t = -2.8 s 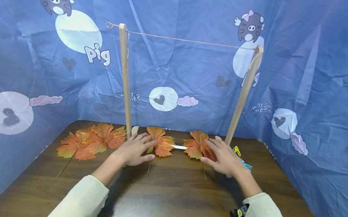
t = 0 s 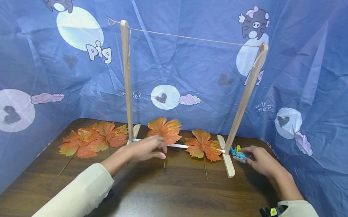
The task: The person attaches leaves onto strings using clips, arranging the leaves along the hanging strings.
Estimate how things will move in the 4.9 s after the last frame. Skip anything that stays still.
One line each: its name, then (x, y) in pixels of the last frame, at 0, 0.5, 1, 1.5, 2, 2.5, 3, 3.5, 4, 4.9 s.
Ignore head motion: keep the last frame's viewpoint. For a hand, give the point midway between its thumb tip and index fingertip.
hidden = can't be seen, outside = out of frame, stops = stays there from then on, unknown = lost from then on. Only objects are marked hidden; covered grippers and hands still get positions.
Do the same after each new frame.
orange maple leaf: (165, 130) (170, 129) (176, 128) (181, 127) (183, 124) (187, 118) (197, 106) (202, 99) (206, 96) (208, 95)
turquoise plastic clip: (241, 156) (235, 152) (232, 141) (229, 126) (227, 109) (230, 88) (236, 61) (246, 41) (244, 39) (235, 46)
left hand: (165, 153) (171, 148) (180, 133) (186, 121) (189, 114) (195, 101) (205, 83) (210, 74) (214, 71) (217, 71)
right hand: (238, 153) (230, 149) (226, 139) (223, 124) (222, 108) (223, 88) (230, 61) (242, 39) (242, 32) (232, 37)

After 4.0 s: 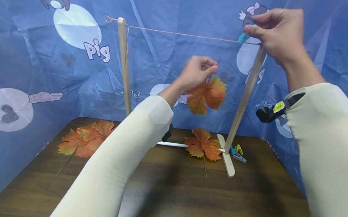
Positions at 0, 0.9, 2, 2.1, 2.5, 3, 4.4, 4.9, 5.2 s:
orange maple leaf: (206, 95) (208, 94) (219, 93) (220, 93) (224, 93) (226, 92) (221, 87) stops
turquoise plastic clip: (245, 36) (236, 43) (234, 46) (233, 47) (234, 49) (234, 49) (234, 44) stops
left hand: (214, 69) (217, 70) (224, 66) (224, 65) (227, 64) (228, 62) (207, 72) (187, 90) (184, 103)
right hand: (243, 29) (233, 35) (230, 36) (230, 37) (229, 39) (229, 40) (242, 33) (259, 37) (269, 47)

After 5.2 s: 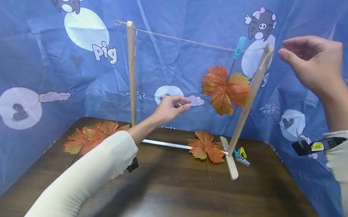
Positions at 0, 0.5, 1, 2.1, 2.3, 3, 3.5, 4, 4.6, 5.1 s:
orange maple leaf: (207, 147) (207, 147) (207, 147) (207, 147) (207, 147) (207, 146) (207, 145) (206, 146) (200, 143) (206, 142)
gray plastic clip: (243, 162) (243, 162) (243, 162) (243, 162) (243, 160) (241, 158) (240, 159) (240, 158) (235, 157) (225, 151)
left hand: (189, 105) (191, 131) (194, 147) (202, 157) (204, 160) (207, 167) (208, 168) (208, 167) (206, 161) (203, 144)
right hand: (275, 51) (274, 84) (258, 113) (238, 153) (237, 156) (233, 155) (234, 156) (235, 156) (230, 156) (219, 148)

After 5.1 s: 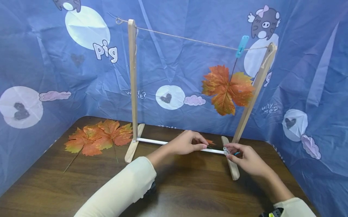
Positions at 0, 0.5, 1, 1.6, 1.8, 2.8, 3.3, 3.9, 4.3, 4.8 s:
orange maple leaf: (207, 142) (193, 129) (185, 135) (182, 123) (182, 120) (183, 106) (185, 106) (194, 105) (195, 103) (197, 102)
gray plastic clip: (227, 151) (224, 142) (225, 132) (225, 120) (224, 118) (229, 82) (233, 61) (229, 39) (227, 36) (223, 40)
left hand: (204, 144) (202, 132) (202, 120) (201, 108) (202, 104) (202, 87) (202, 84) (205, 77) (206, 74) (208, 73)
right hand: (220, 149) (218, 139) (218, 129) (218, 118) (217, 115) (223, 77) (227, 58) (226, 36) (225, 31) (220, 35)

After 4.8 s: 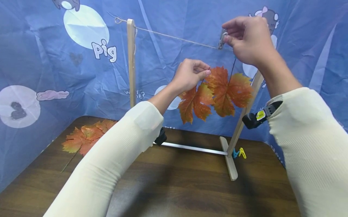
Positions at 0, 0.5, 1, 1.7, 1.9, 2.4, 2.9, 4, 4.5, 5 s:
orange maple leaf: (196, 102) (197, 101) (202, 96) (204, 94) stops
gray plastic clip: (222, 40) (221, 43) (220, 44) (220, 45) (220, 45) (220, 46) stops
left hand: (207, 73) (208, 72) (210, 68) (211, 66) (212, 65) (213, 63) (213, 63) (211, 61) (201, 65) (186, 80)
right hand: (219, 36) (217, 38) (217, 38) (217, 39) (217, 39) (218, 40) (217, 42) (221, 39) (236, 33) (269, 40)

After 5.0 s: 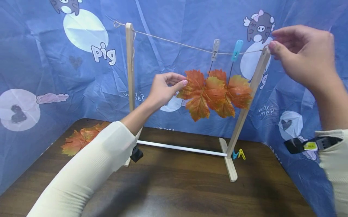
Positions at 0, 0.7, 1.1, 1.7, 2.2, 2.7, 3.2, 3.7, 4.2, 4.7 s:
orange maple leaf: (99, 128) (99, 128) (99, 128) (99, 128) (99, 128) (99, 128) (115, 132) stops
yellow plastic clip: (241, 154) (241, 154) (241, 154) (241, 154) (241, 154) (241, 153) (241, 153) (240, 153) (245, 156) (248, 159)
left hand: (184, 82) (159, 121) (143, 132) (125, 144) (118, 151) (118, 153) (119, 153) (118, 155) (118, 155) (120, 153)
right hand: (265, 42) (271, 100) (257, 122) (245, 146) (236, 151) (236, 152) (236, 153) (237, 154) (241, 156) (245, 157)

